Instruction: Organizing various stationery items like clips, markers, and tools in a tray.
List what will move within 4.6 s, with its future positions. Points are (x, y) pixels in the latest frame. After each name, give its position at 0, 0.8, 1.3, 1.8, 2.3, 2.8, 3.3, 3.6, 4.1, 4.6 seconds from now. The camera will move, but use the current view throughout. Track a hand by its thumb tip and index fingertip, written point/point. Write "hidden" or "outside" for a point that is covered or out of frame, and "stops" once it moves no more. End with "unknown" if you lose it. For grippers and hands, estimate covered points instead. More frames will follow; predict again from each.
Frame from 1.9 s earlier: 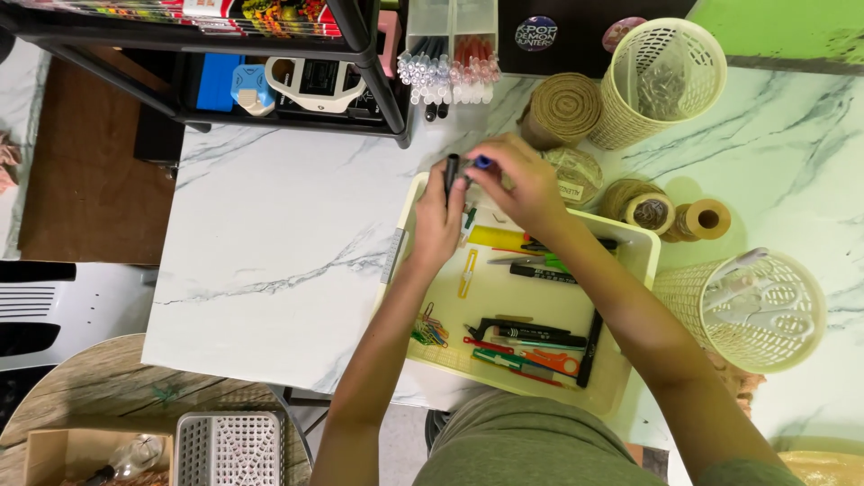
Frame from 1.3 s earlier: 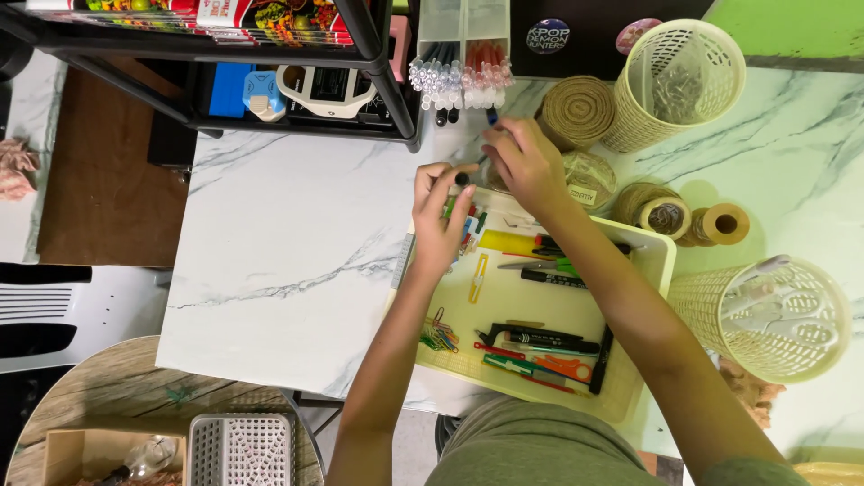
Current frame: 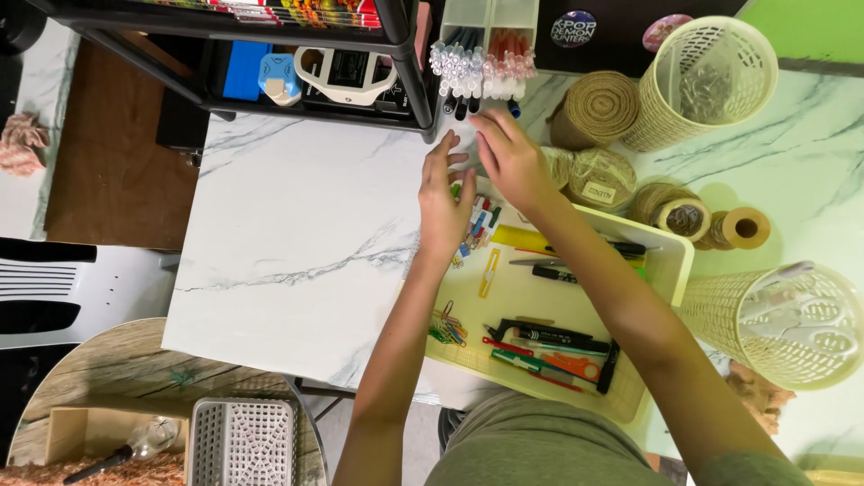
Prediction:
blue-capped marker: (553, 274) (582, 279) (573, 233) (513, 155) (497, 106) stops
black marker with red end: (556, 336) (556, 336) (556, 336) (556, 336) (556, 336) (556, 336) (570, 324) (555, 298) (558, 278) (547, 286)
thick black marker: (607, 367) (607, 367) (607, 367) (607, 367) (607, 367) (607, 367) (607, 367) (607, 367) (607, 367) (614, 311)
teal craft knife: hidden (583, 344) (583, 344) (583, 344) (583, 344) (583, 344) (583, 344) (583, 344) (554, 309) (550, 304)
left hand: (469, 170)/(451, 132) (550, 284)/(566, 269) (533, 231)/(537, 215) (502, 193)/(503, 177) (518, 199)/(524, 185) (572, 303)/(578, 291) (551, 333)/(573, 316) (537, 300)/(550, 282) (548, 268)/(553, 256) (532, 297)/(545, 281)
right hand: (478, 137)/(473, 119) (617, 294)/(611, 282) (606, 255)/(615, 234) (518, 162)/(518, 142) (529, 171)/(528, 156) (616, 345)/(612, 336) (604, 342)/(603, 321) (611, 334)/(608, 327) (590, 349)/(592, 347) (585, 333)/(580, 327)

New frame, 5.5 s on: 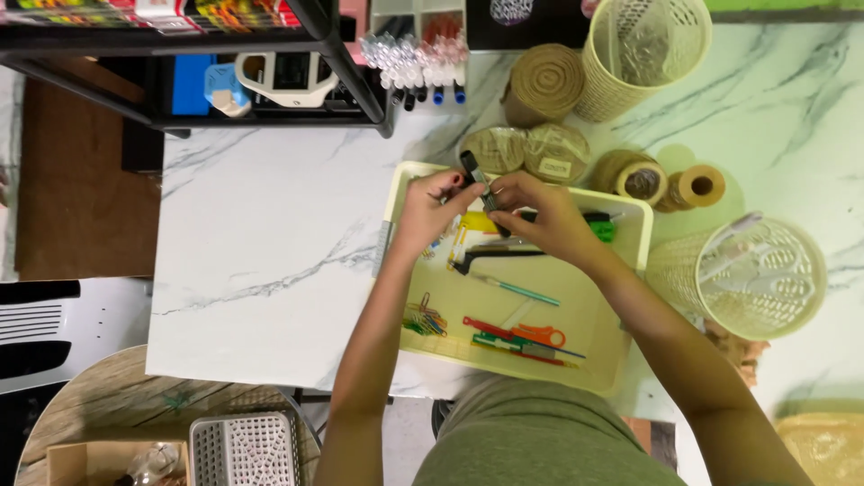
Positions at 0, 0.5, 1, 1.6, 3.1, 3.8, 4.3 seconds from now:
black marker with red end: (452, 186) (395, 170) (402, 163) (400, 163) (467, 144) (462, 122) (458, 107)
thick black marker: (478, 182) (425, 121) (407, 120) (405, 116) hidden hidden hidden
left hand: (478, 192)/(465, 201) (371, 166)/(384, 165) (387, 162)/(393, 159) (409, 160)/(405, 145) (404, 135)/(404, 117) (454, 147)/(447, 122) (522, 219)/(523, 212)
right hand: (495, 219)/(496, 192) (425, 133)/(425, 116) (429, 123)/(411, 106) (419, 152)/(400, 126) (464, 147)/(458, 123) (471, 129)/(477, 116) (542, 239)/(544, 236)

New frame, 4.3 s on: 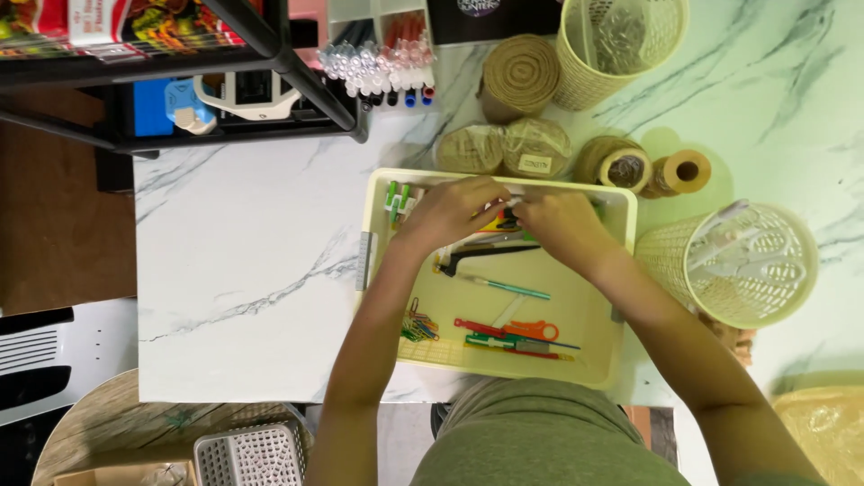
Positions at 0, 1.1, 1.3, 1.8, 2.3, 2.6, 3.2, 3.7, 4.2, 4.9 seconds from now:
red-capped marker: (510, 205) (455, 181) (437, 175) (398, 156) (428, 93) (421, 82) (416, 63) stops
slim black marker: hidden (445, 125) (422, 117) (397, 102) hidden hidden hidden hidden hidden hidden
left hand: (500, 204)/(501, 196) (450, 168)/(450, 142) (426, 161)/(426, 137) (395, 152)/(391, 102) (411, 134)/(396, 96) (418, 136)/(407, 104) (394, 123)/(369, 98) (410, 112)/(393, 85) (412, 126)/(396, 95) (483, 270)/(486, 247)
right hand: (523, 222)/(525, 218) (454, 184)/(447, 170) (443, 185)/(429, 167) (405, 165)/(385, 145) (422, 103)/(425, 94) (421, 95)/(421, 81) (421, 87)/(422, 54) (424, 99)/(425, 62) (426, 111)/(429, 62) (553, 253)/(551, 244)

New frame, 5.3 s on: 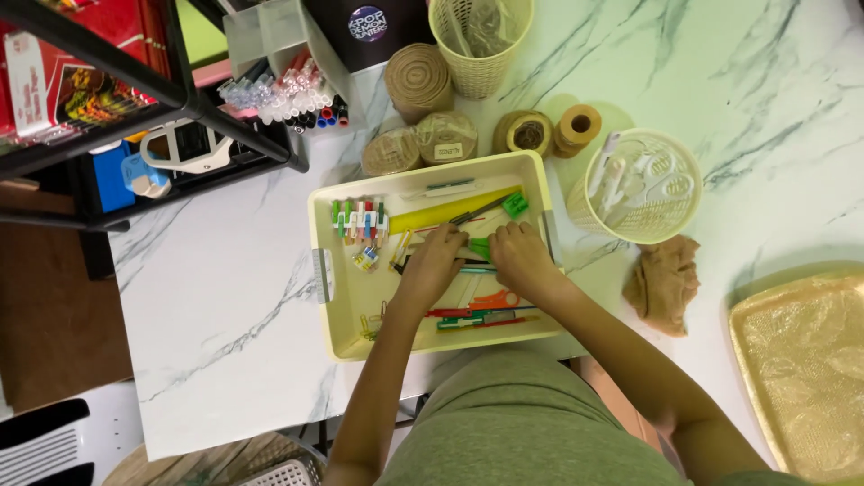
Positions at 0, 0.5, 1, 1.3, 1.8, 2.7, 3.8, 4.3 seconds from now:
green-handled scissors: (478, 247) (535, 252) (614, 196) (609, 185) (598, 178) stops
dark metal snips: (475, 212) (475, 212) (501, 201) (488, 209) (487, 222) (631, 197) hidden hidden
black angled tool: (466, 263) (466, 263) (466, 263) (466, 263) (466, 263) (466, 263) (470, 266) (516, 218)
left hand: (462, 264)/(466, 237) (525, 254)/(533, 237) (510, 222)/(514, 201) (485, 228)/(485, 213) (511, 233)/(507, 216) (549, 255)/(552, 235) (469, 274)/(468, 264) (476, 235)/(467, 198)
right hand: (506, 264)/(502, 250) (556, 267)/(556, 247) (628, 205)/(638, 190) (618, 198)/(631, 170) (529, 252)/(532, 213) (633, 220)/(667, 176) (488, 280)/(486, 265) (557, 226)/(561, 216)

